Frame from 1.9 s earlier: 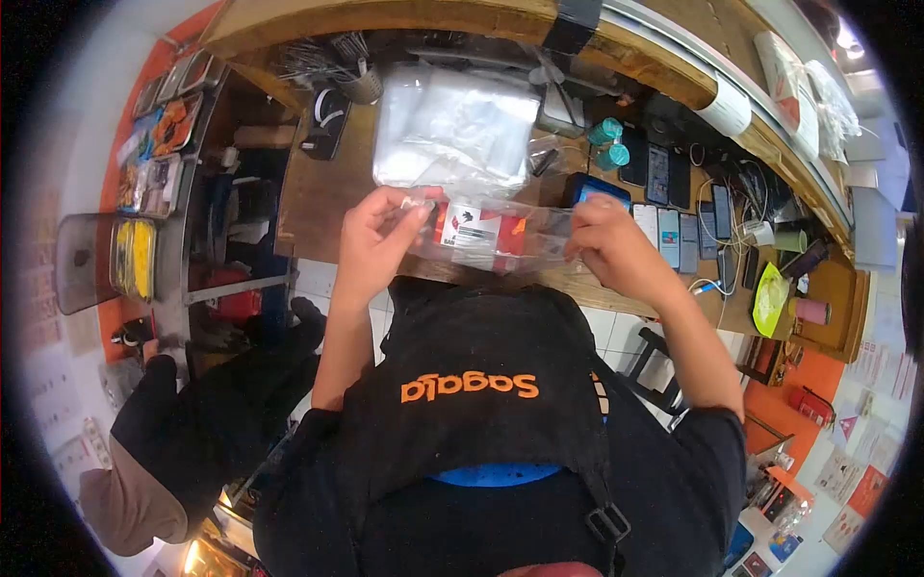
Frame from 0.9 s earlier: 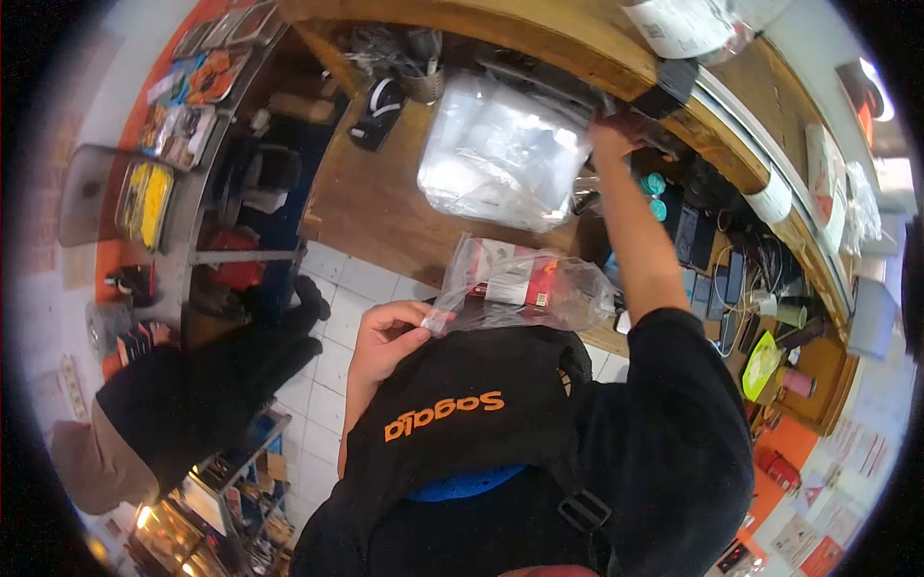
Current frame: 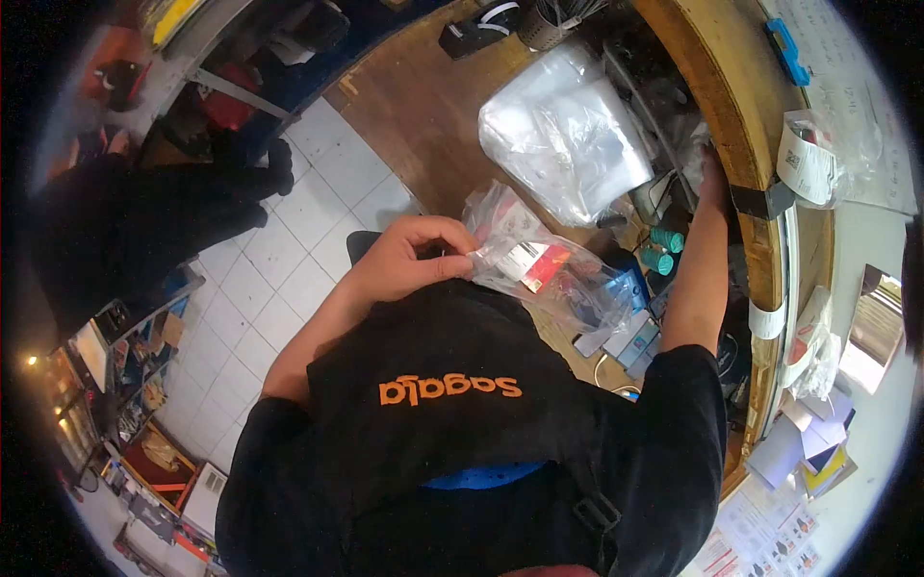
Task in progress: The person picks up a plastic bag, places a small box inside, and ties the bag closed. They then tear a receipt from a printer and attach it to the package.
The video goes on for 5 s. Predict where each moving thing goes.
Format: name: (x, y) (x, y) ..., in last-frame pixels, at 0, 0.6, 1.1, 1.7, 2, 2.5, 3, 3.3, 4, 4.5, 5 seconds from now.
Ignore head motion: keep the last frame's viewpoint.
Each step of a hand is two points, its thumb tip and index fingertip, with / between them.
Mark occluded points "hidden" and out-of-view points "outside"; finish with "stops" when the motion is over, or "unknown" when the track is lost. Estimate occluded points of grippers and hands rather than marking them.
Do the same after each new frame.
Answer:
clear plastic bag: (549, 270) (547, 268) (558, 276) (559, 276) (601, 283) (547, 224) (553, 226) (541, 217) (534, 225) (548, 226) (557, 253)
small red box with white label: (530, 260) (527, 261) (539, 268) (534, 264) (593, 274) (526, 244) (535, 244) (571, 253) (541, 255) (545, 249) (555, 267)
small crumpled plastic supply bag: (696, 156) (680, 191) (656, 212) stops
left hand: (465, 269)/(469, 263) (471, 270)/(473, 265) (481, 268)/(481, 264) (556, 250)/(548, 248) (548, 234)/(556, 226) (553, 224)/(564, 200) (559, 233)/(570, 176) (544, 244)/(560, 209) (544, 242)/(553, 226) (560, 243)/(569, 231) (564, 271)/(571, 258)
right hand: (705, 143)/(727, 148) (705, 178)/(705, 184) (750, 222)/(752, 220) (525, 265)/(522, 245) (609, 354)/(617, 341) (541, 218)/(564, 203) (572, 200)/(578, 199) (541, 225)/(552, 211) (645, 243)/(642, 245) stops

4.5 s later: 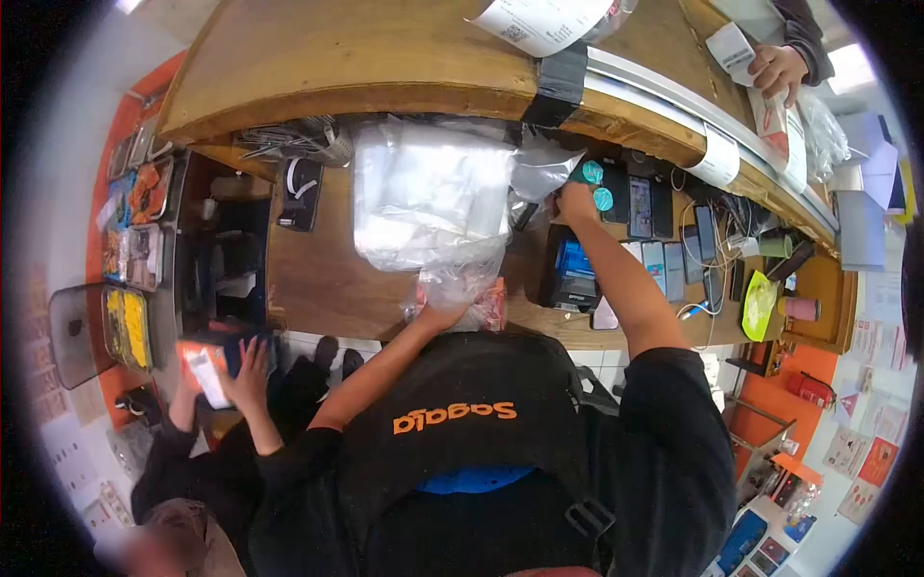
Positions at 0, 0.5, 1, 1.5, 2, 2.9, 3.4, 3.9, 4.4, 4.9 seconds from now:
clear plastic bag: (462, 286) (490, 295) (513, 300) (514, 300) (490, 296) (484, 292) (498, 292) (497, 287) stops
small red box with white label: (476, 303) (499, 306) (518, 313) (524, 313) (494, 331) (498, 323) (503, 315) stops
left hand: (481, 290)/(484, 270) (507, 303)/(507, 286) (510, 314)/(497, 289) (517, 307)/(504, 288) (508, 309)/(499, 278) (501, 294)/(492, 276) (486, 316)/(489, 306) (487, 323)/(502, 312) (497, 302)/(499, 299) (506, 299)/(503, 296)
right hand: (566, 195)/(565, 197) (565, 202)/(568, 199) (639, 214)/(630, 213) (646, 229)/(632, 221) (494, 277)/(489, 269) (499, 312)/(487, 289) (494, 292)/(489, 283) (492, 280)/(490, 281) (506, 291)/(500, 277) (511, 288)/(507, 274)

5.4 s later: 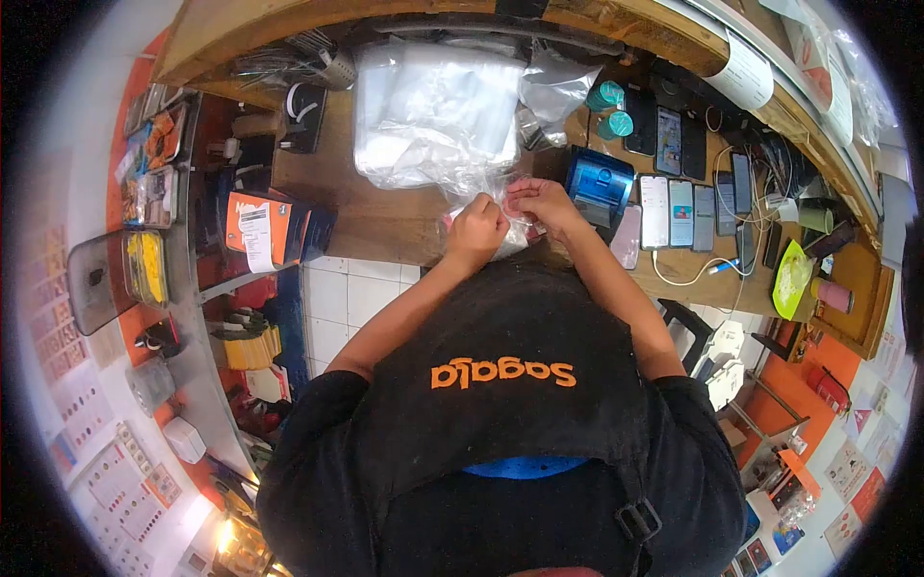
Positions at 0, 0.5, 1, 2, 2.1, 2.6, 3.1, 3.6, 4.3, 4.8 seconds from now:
clear plastic bag: (488, 202) (496, 208) (511, 215) (506, 220) (507, 218) (515, 218) (510, 231) (547, 262) stops
small red box with white label: (508, 231) (508, 235) (514, 237) (519, 229) (520, 227) (523, 225) (525, 240) (553, 264) stops
white paper receipt: outside outside outside outside outside outside outside (812, 146) (744, 104) (641, 75)
left hand: (502, 216)/(496, 216) (501, 217)/(497, 217) (511, 213)/(508, 210) (495, 231)/(490, 229) (498, 234)/(494, 232) (502, 257)/(498, 221) (502, 229)/(461, 172) (847, 193)/(844, 170) (789, 134)/(770, 121) (657, 96)/(642, 81)
right hand: (513, 205)/(510, 194) (510, 207)/(508, 192) (507, 210)/(502, 197) (497, 224)/(503, 235) (498, 221)/(505, 232) (664, 116)/(657, 107) unknown

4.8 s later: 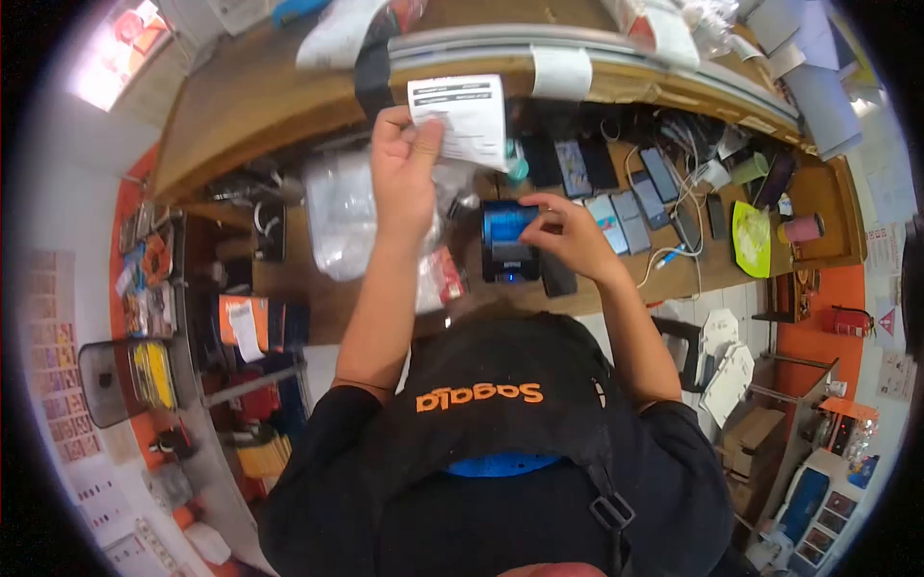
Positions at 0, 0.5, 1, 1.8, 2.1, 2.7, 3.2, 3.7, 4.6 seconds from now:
white paper receipt: (459, 120) (480, 311) (455, 327) (362, 349) (299, 380) (241, 481) (197, 470) (191, 466) (189, 438)
left hand: (436, 129)/(425, 126) (489, 298)/(488, 296) (465, 311)/(463, 305) (343, 361)/(337, 351) (284, 386)/(285, 378) (235, 480)/(234, 475) (192, 467)/(192, 461) (186, 461)/(186, 456) (180, 433)/(182, 429)
right hand: (531, 238)/(526, 206) (534, 288)/(541, 273) (481, 292)/(481, 271) (368, 330)/(372, 327) (307, 368)/(307, 365) (260, 419)/(261, 417) (173, 452)/(174, 450) (192, 473)/(198, 474) (195, 457)/(202, 456)

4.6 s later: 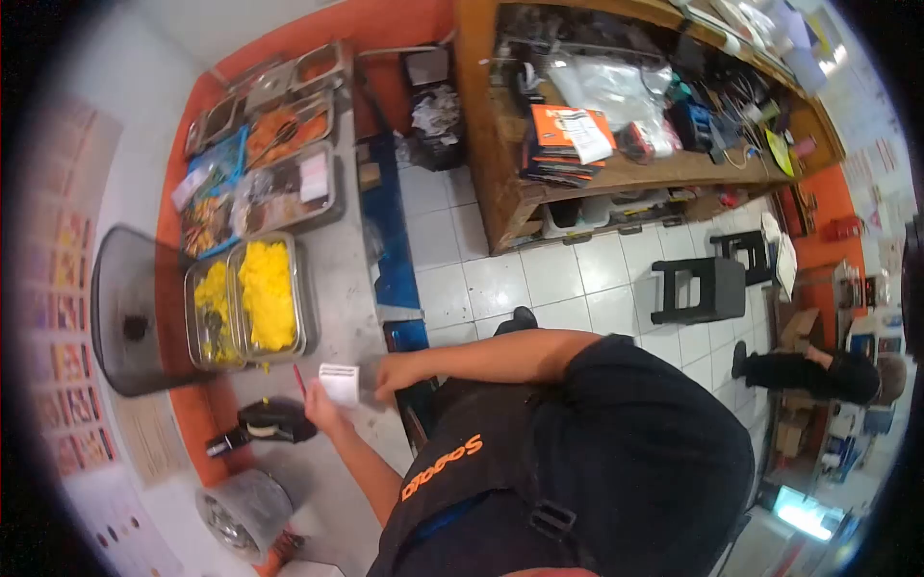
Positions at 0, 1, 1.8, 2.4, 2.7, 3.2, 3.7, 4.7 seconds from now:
clear plastic bag: (650, 136) (650, 136) (732, 84) (720, 3) (715, 6) (726, 1) hidden hidden
small red box with white label: (651, 140) (651, 140) (731, 80) (725, 10) hidden hidden hidden hidden
white paper receipt: (339, 384) (651, 135) (746, 99) (711, 7) (708, 4) (728, 5) hidden hidden
stack of orange and dark boxes with receipt: (569, 141) (569, 141) (569, 141) (569, 141) (569, 141) (569, 141) (590, 140) (629, 133)
left hand: (315, 382)/(317, 375) (633, 125)/(627, 125) (710, 101)/(703, 92) (673, 129)/(657, 123) (698, 122)/(686, 115) (578, 116)/(566, 112) (544, 139)/(546, 142) (657, 60)/(652, 60)
right hand: (380, 401)/(389, 399) (650, 163)/(648, 170) (743, 115)/(735, 107) (727, 8)/(724, 12) (721, 20)/(724, 21) (715, 58)/(714, 54) (636, 146)/(625, 149) (717, 32)/(711, 34)

